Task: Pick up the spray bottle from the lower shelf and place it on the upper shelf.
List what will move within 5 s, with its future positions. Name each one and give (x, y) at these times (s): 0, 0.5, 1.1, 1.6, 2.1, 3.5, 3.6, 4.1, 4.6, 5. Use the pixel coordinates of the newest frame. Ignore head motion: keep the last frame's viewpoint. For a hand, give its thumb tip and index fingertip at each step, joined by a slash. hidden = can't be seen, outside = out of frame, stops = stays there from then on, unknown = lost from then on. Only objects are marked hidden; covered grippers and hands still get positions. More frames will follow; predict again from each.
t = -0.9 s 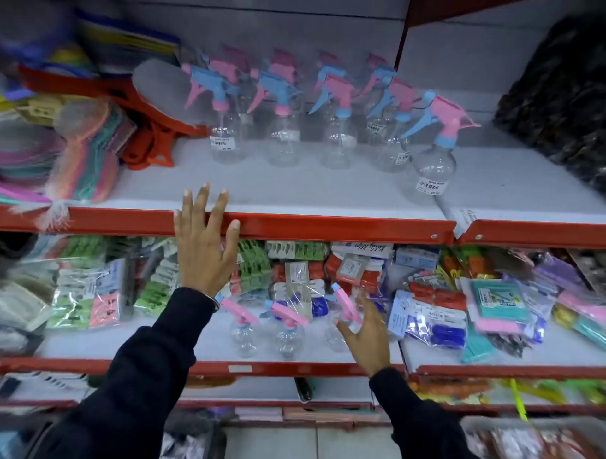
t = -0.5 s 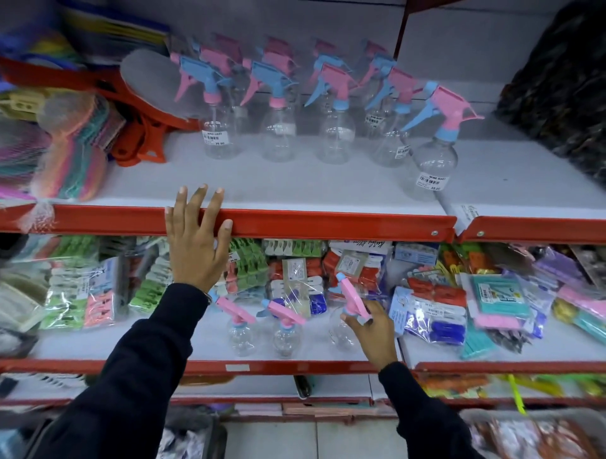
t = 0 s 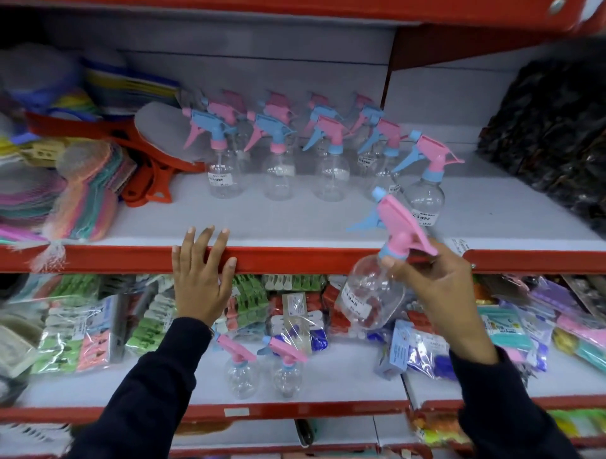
clear spray bottle with pink head: (383, 265) (343, 181) (335, 186) stops
clear spray bottle with pink head: (287, 369) (287, 369) (287, 369) (287, 369) (284, 367) (266, 183) (266, 183) (256, 182) stops
clear spray bottle with pink head: (241, 367) (241, 367) (241, 367) (241, 367) (241, 367) (241, 367) (241, 367) (241, 367) (241, 364) (241, 353)
left hand: (231, 253)/(223, 228) (229, 251)/(220, 227) (228, 251)/(220, 227) (205, 252)/(198, 225) (188, 252)/(182, 225) (186, 253)/(183, 228) (186, 253)/(183, 228) (182, 254)/(181, 229) (150, 252)/(147, 226) (150, 252)/(148, 225)
right hand: (382, 263)/(392, 235) (337, 167)/(349, 159) (337, 174)/(342, 168) (313, 277)/(311, 268) (280, 373)/(285, 348) (260, 173)/(276, 169) (260, 172)/(276, 170) (265, 184)/(277, 168) (220, 371)/(240, 333) (227, 359)/(241, 343)

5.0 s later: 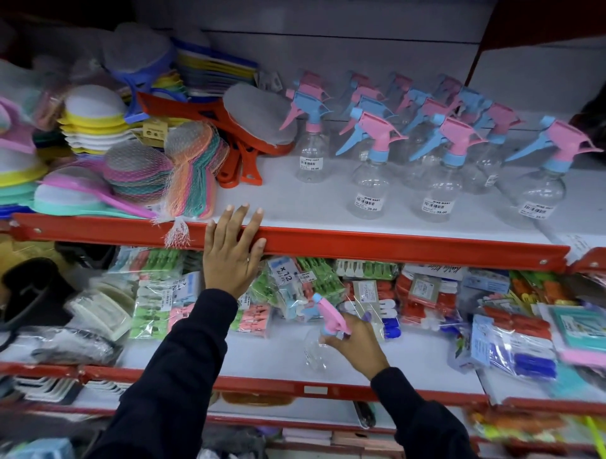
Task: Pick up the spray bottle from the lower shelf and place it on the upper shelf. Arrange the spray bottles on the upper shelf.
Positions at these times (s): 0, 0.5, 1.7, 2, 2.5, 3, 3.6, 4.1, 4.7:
clear spray bottle with pink head: (324, 336) (331, 197) (307, 170) stops
left hand: (259, 233)/(255, 206) (259, 233)/(256, 207) (277, 208)/(265, 184) (296, 191)/(286, 164) (313, 182)/(299, 154) (376, 207)/(352, 168) (453, 213)/(422, 173) (460, 207)/(425, 172) (539, 216)/(513, 176)
right hand: (319, 341)/(328, 326) (322, 189)/(336, 169) (320, 168)/(325, 163) (327, 169)/(316, 192) (405, 169)/(387, 169) (429, 159)/(389, 171) (513, 165)/(477, 161) (540, 168)/(480, 171) outside/(561, 176)

